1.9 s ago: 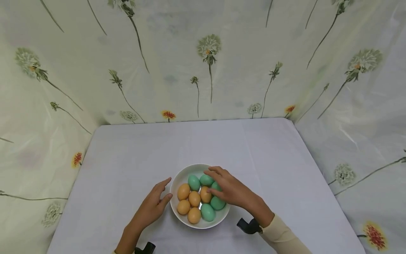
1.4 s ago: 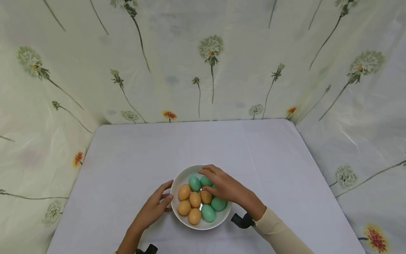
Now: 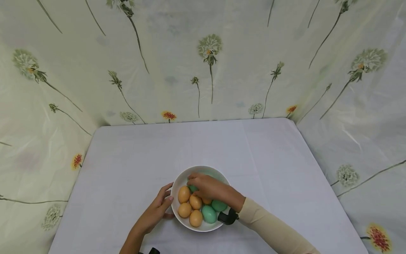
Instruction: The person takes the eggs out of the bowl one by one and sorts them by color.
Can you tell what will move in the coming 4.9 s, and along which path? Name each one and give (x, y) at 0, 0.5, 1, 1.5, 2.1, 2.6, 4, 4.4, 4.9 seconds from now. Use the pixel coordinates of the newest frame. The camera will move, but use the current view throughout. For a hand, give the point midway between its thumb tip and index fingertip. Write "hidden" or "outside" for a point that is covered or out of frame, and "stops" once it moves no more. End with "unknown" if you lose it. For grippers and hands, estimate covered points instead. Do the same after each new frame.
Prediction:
green egg: (194, 187) (194, 190) (194, 188) (198, 183) (224, 162) (240, 162) (243, 163) stops
right hand: (199, 188) (199, 189) (199, 188) (201, 182) (226, 164) (242, 162) (247, 161) (241, 159) (221, 168)

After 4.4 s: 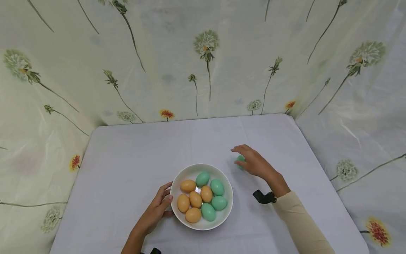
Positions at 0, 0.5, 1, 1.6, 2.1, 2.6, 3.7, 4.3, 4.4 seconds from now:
green egg: (202, 179) (202, 179) (202, 179) (200, 182) (200, 183) (200, 184) (226, 159) (250, 153) (252, 154)
right hand: (240, 156) (220, 166) (209, 177) (205, 181) (205, 182) (206, 185) (229, 160) (253, 153) (255, 153)

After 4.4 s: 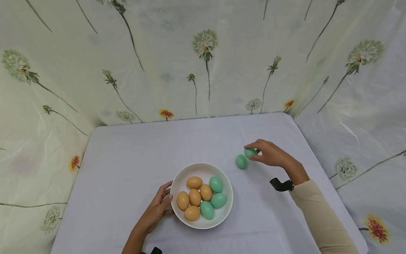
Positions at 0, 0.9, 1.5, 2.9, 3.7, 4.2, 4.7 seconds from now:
green egg: (251, 153) (252, 160) stops
green egg: (216, 184) (216, 184) (216, 184) (216, 184) (210, 188) (212, 185) (221, 177)
right hand: (254, 152) (255, 157) (254, 156) (217, 186) (216, 189) (218, 185) (224, 180)

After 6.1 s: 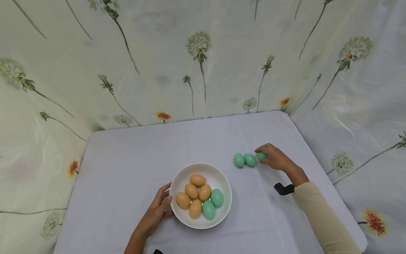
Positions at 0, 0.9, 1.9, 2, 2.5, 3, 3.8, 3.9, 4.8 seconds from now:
green egg: (217, 198) (217, 198) (217, 198) (217, 198) (217, 198) (214, 199) (213, 198) (213, 197) (236, 172)
right hand: (263, 156) (262, 157) (228, 171) (225, 176) (220, 193) (219, 201) (217, 200) (217, 200) (238, 176)

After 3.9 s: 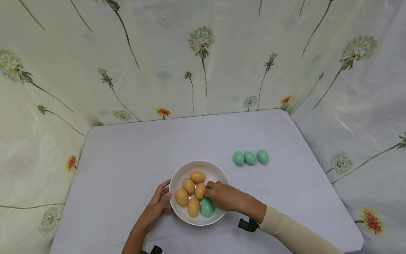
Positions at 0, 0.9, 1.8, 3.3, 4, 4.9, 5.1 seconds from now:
green egg: (213, 195) (236, 170) (274, 150) (271, 157) stops
right hand: (217, 198) (239, 174) (276, 152) (272, 157) (272, 154) (243, 160) (232, 170)

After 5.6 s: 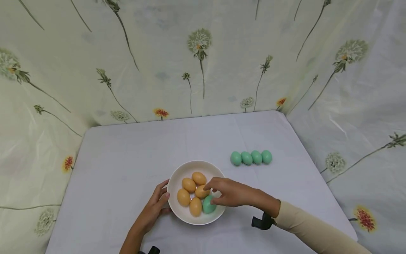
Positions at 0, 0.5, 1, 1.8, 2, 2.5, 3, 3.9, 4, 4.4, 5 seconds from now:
green egg: (209, 205) (207, 206) (208, 209) (215, 197) (224, 182) (259, 154) (277, 151) (282, 153) (281, 153) (279, 155) (277, 156)
right hand: (216, 195) (211, 208) (212, 211) (219, 200) (226, 185) (260, 157) (276, 153) (280, 153) (280, 154) (279, 156) (277, 156)

